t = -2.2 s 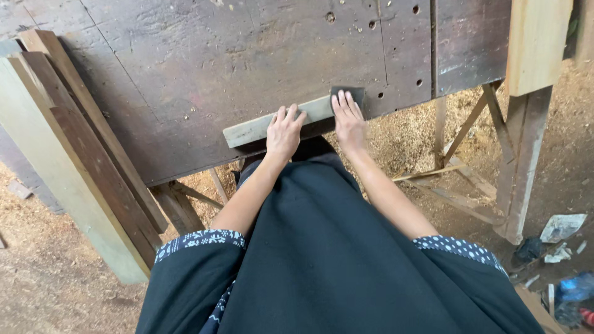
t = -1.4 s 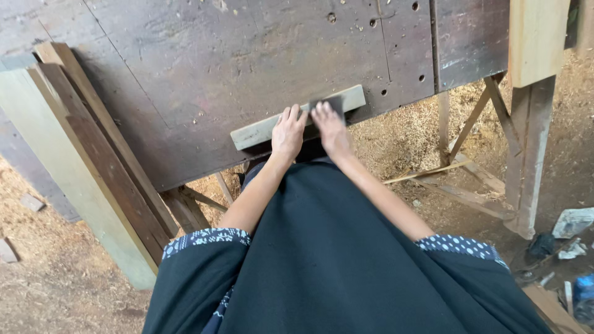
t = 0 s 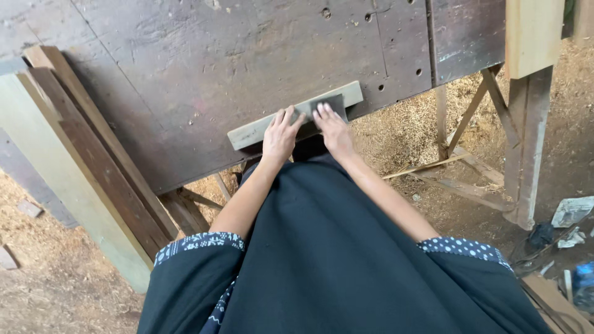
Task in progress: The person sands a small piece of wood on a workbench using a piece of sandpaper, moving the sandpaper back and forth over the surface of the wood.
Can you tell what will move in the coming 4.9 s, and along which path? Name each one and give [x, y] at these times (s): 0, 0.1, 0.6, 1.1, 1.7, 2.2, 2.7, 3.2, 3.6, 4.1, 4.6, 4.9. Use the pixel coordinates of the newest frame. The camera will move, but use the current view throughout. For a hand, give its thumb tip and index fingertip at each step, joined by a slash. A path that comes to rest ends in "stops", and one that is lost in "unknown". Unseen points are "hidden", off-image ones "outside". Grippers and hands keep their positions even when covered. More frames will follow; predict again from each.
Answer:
dark sandpaper piece: [329, 109] [341, 105] [351, 96] [335, 106] [331, 108] [358, 98] [343, 102] [322, 113] [333, 107] [355, 98] [342, 103] [352, 103]
left hand: [291, 130]/[302, 112] [289, 132]/[303, 113] [295, 131]/[299, 114] [294, 132]/[299, 114] [293, 131]/[298, 113] [289, 133]/[297, 115] [286, 132]/[291, 108] [288, 133]/[292, 107] [291, 137]/[284, 105] [284, 140]/[276, 111] stops
right hand: [328, 120]/[320, 108] [343, 117]/[334, 105] [339, 107]/[333, 96] [332, 114]/[329, 113] [328, 122]/[322, 115] [348, 110]/[343, 105] [331, 115]/[327, 110] [322, 129]/[313, 122] [327, 120]/[323, 112] [343, 108]/[342, 98] [332, 116]/[330, 105] [338, 115]/[339, 104]

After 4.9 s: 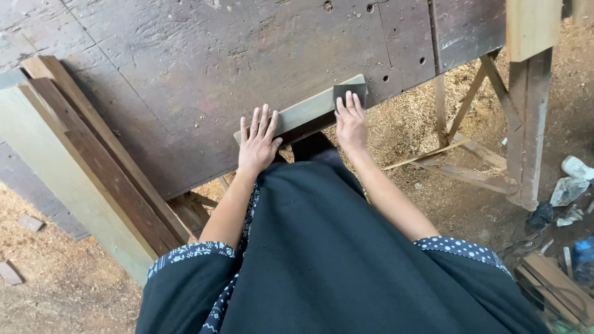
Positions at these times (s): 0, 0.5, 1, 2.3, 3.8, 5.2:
dark sandpaper piece: [350, 96] [358, 90] [351, 90] [336, 95] [323, 93] [344, 90]
right hand: [337, 110]/[337, 99] [343, 103]/[344, 91] [340, 108]/[338, 94] [334, 104]/[327, 89] [326, 104]/[313, 89] [337, 101]/[332, 86]

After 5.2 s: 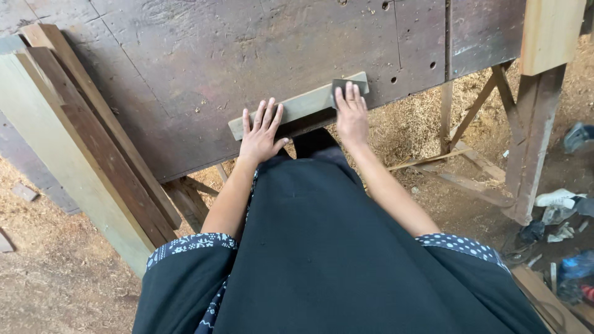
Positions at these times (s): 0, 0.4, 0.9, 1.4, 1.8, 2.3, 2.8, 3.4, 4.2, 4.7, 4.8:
dark sandpaper piece: [348, 92] [356, 87] [330, 97] [321, 107] [323, 105] [342, 101] [350, 92] [330, 94] [324, 100] [324, 101] [339, 96]
left hand: [287, 143]/[279, 109] [277, 133]/[281, 109] [275, 130]/[282, 106] [274, 133]/[281, 107] [274, 133]/[282, 106] [277, 133]/[281, 106] [275, 128]/[284, 105] [274, 129]/[283, 106] stops
right hand: [340, 103]/[337, 87] [349, 99]/[348, 85] [326, 108]/[320, 94] [320, 119]/[311, 106] [330, 119]/[316, 106] [342, 111]/[332, 97] [344, 101]/[343, 86] [331, 107]/[322, 94] [324, 119]/[316, 103] [328, 118]/[318, 104] [336, 113]/[332, 98]

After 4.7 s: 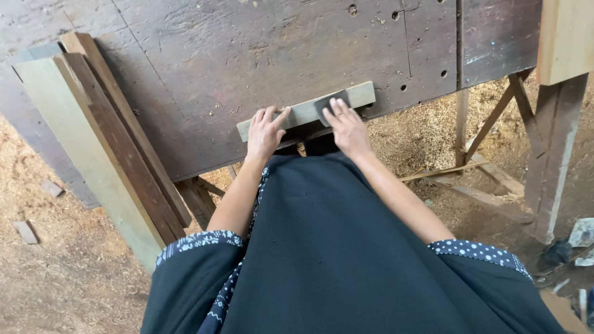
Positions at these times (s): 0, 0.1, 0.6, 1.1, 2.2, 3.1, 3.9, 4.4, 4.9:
dark sandpaper piece: [332, 106] [346, 101] [332, 105] [319, 108] [308, 117] [366, 89] [355, 98] [367, 94] [353, 103]
right hand: [336, 123]/[326, 109] [344, 118]/[340, 103] [327, 118]/[323, 105] [322, 121]/[313, 110] [310, 131]/[302, 120] [358, 100]/[358, 87] [348, 111]/[344, 97] [361, 105]/[357, 94] [347, 117]/[342, 103]

